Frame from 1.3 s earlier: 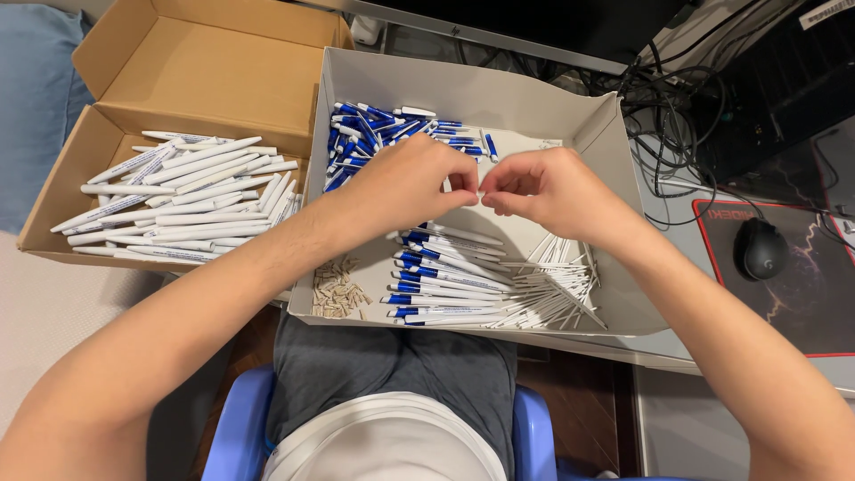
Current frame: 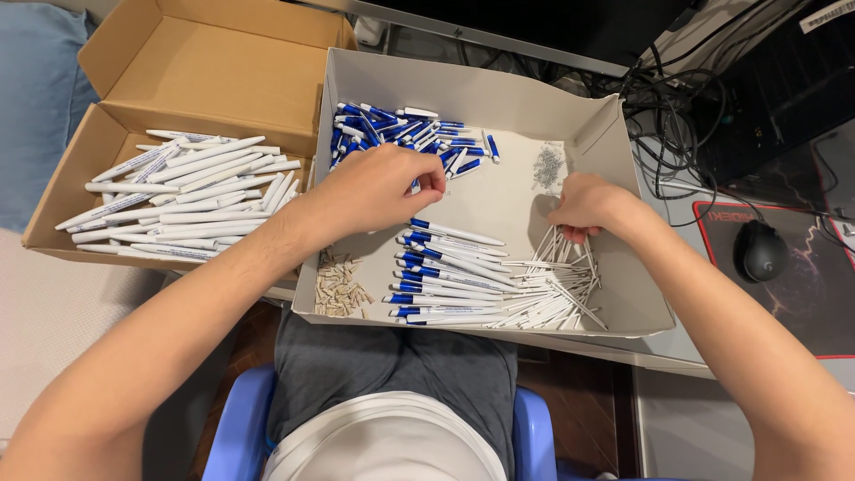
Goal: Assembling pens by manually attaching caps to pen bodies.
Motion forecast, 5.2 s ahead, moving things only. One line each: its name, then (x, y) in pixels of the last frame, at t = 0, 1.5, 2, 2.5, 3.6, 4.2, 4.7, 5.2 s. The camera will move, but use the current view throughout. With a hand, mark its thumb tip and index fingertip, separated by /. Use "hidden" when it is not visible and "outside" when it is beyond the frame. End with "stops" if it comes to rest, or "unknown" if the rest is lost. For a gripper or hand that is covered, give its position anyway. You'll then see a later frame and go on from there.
small metal spring: hidden (461, 202) (467, 209) (467, 210) (454, 205) (468, 205) (473, 199) (486, 189)
thin white ink refill: hidden (501, 207) (502, 213) (503, 216) (485, 214) (499, 213) (501, 216) (512, 207)
left hand: (431, 192)/(434, 196) (449, 200)/(458, 204) (452, 206)/(461, 209) (451, 208)/(462, 211) (462, 213)/(469, 184) (373, 201)/(372, 198) (237, 158)/(235, 164) (244, 220)/(246, 212)
right hand: (555, 222)/(569, 236) (497, 212)/(489, 206) (494, 213)/(484, 211) (495, 217)/(478, 210) (480, 214)/(472, 226) (492, 212)/(483, 211) (491, 214)/(489, 214) (503, 205)/(501, 210)

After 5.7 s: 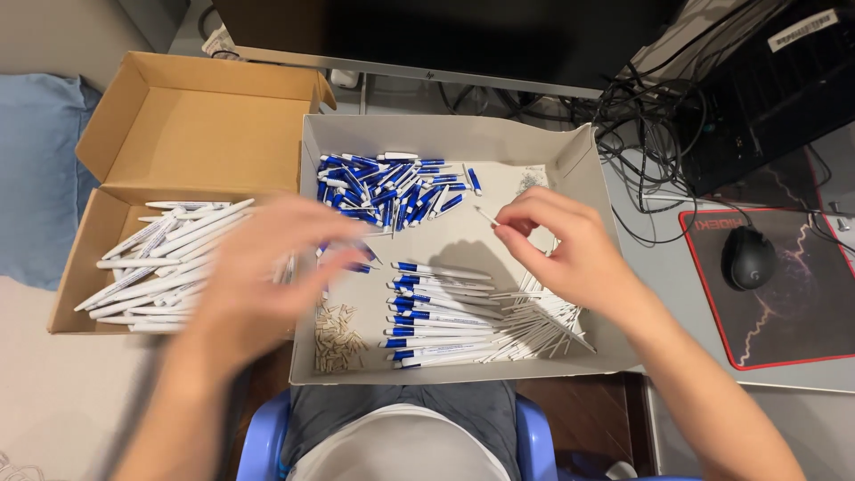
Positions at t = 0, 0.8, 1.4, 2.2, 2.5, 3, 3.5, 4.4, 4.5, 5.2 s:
small metal spring: (484, 215) (460, 251) hidden hidden hidden hidden hidden hidden hidden hidden
thin white ink refill: (508, 232) (488, 254) (472, 241) hidden hidden hidden hidden hidden hidden hidden
white pen barrel: (291, 269) (391, 249) (411, 241) (415, 257) (415, 268) (416, 274) (396, 228) (367, 214) (364, 212) (384, 231)
blue pen cap with white clip: (355, 267) hidden hidden hidden hidden hidden hidden hidden hidden (411, 235)
left hand: (359, 253)/(367, 244) (401, 259)/(398, 242) (395, 245)/(410, 229) (401, 263)/(421, 256) (406, 271)/(416, 267) (410, 282)/(414, 274) (399, 253)/(399, 227) (372, 235)/(371, 205) (372, 231)/(370, 204) (396, 248)/(389, 255)
right hand: (501, 229)/(497, 233) (479, 254)/(466, 255) (488, 240)/(471, 242) (486, 251)/(464, 250) (483, 256)/(457, 251) (472, 266)/(451, 255) (476, 252)/(459, 255) (368, 278)/(373, 263) (364, 278)/(372, 262) (427, 238)/(414, 228)

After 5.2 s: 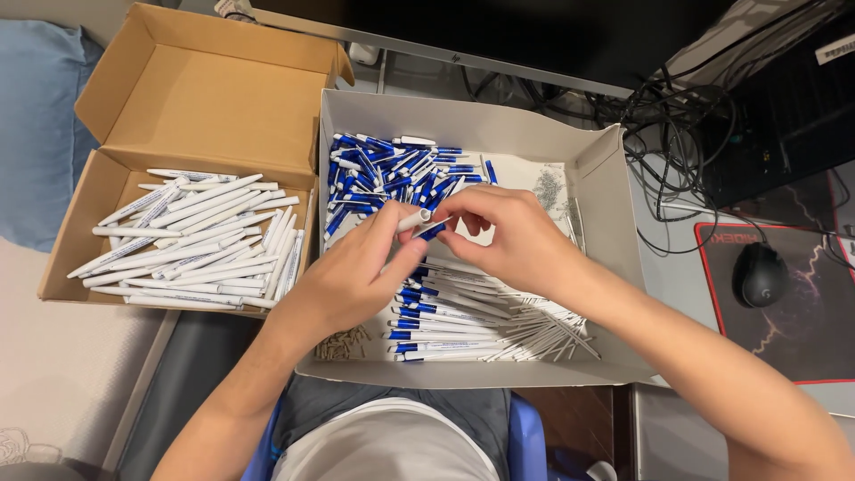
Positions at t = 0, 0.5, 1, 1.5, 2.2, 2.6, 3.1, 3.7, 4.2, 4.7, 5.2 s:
white pen barrel: (406, 223) (374, 208) (373, 207) (369, 209) (403, 242) (412, 249) (417, 254) (414, 256) (415, 258) (416, 262) (417, 252)
blue pen cap with white clip: (432, 230) (399, 216) (398, 215) (395, 216) (425, 252) (432, 261) (435, 264) (432, 267) (432, 270) (433, 272) (466, 250)
small beige plastic pen insert: hidden hidden hidden hidden (469, 251) (457, 258) (454, 254) (448, 262) (445, 266) hidden hidden
left hand: (418, 242)/(409, 249) (397, 227)/(373, 237) (388, 226)/(367, 238) (395, 226)/(371, 238) (414, 264)/(391, 268) (425, 277)/(402, 273) (424, 278)/(405, 272) (422, 279)/(405, 273) (418, 281)/(409, 276) (416, 285)/(417, 276) (433, 290)/(410, 278)
right hand: (448, 233)/(436, 223) (417, 275)/(407, 269) (355, 294)/(359, 284) (422, 285)/(425, 286) (472, 257)/(465, 249) (464, 263)/(458, 257) (464, 256)/(458, 253) (454, 267)/(451, 257) (453, 266)/(449, 261) (449, 276)/(441, 261) (465, 256)/(461, 240)

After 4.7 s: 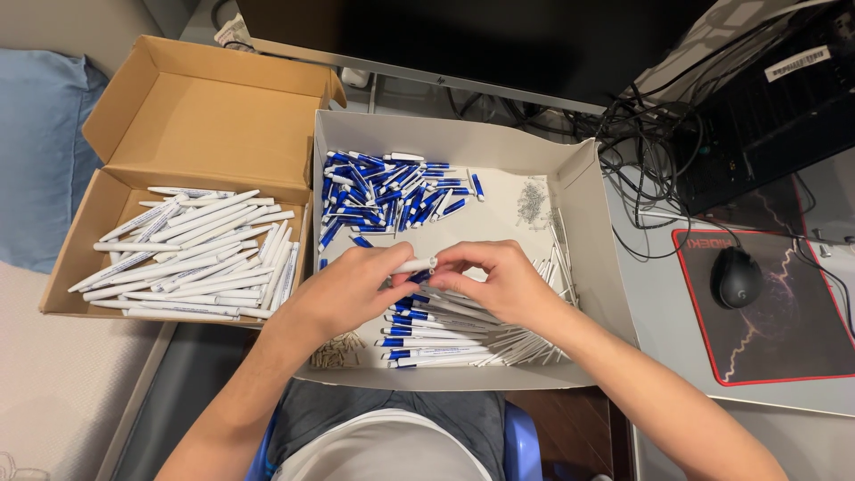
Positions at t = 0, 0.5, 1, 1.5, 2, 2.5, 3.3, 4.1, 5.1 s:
blue pen cap with white clip: (421, 277) (452, 254) (484, 252) (472, 265) (470, 270) (473, 264) (471, 271) stops
left hand: (406, 290)/(406, 281) (421, 293)/(399, 281) (413, 264)/(428, 258) (418, 267)/(431, 262) (418, 270)/(428, 265) (419, 264)/(433, 263) (418, 270)/(429, 265) stops
right hand: (436, 280)/(428, 265) (450, 260)/(447, 244) (477, 257)/(469, 241) (466, 270)/(455, 256) (462, 270)/(450, 255) (469, 269)/(461, 268) (460, 280)/(447, 253) (470, 278)/(463, 265) (467, 285)/(458, 272)

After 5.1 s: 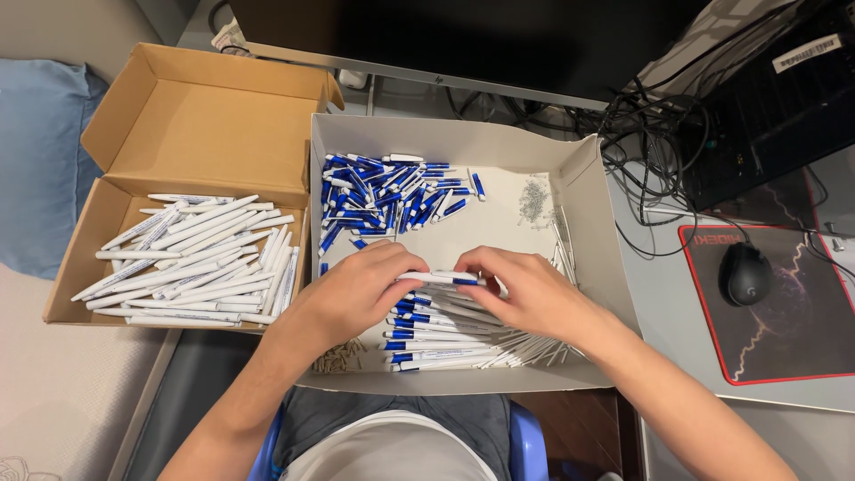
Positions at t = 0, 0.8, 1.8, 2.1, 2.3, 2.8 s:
white pen barrel: (415, 275) (415, 276) (419, 278) (416, 271) (416, 282) (466, 252)
blue pen cap with white clip: (468, 279) (465, 279) (466, 281) (465, 262) (469, 264) (520, 236)
left hand: (420, 278)/(428, 274) (418, 278)/(427, 272) (419, 279)/(424, 280) (418, 276)/(423, 276) (424, 286)/(432, 278) (339, 235)/(358, 225)
right hand: (468, 289)/(459, 276) (461, 290)/(451, 271) (468, 272)/(475, 298) (463, 280)/(455, 259) (471, 273)/(457, 259) (518, 243)/(505, 226)

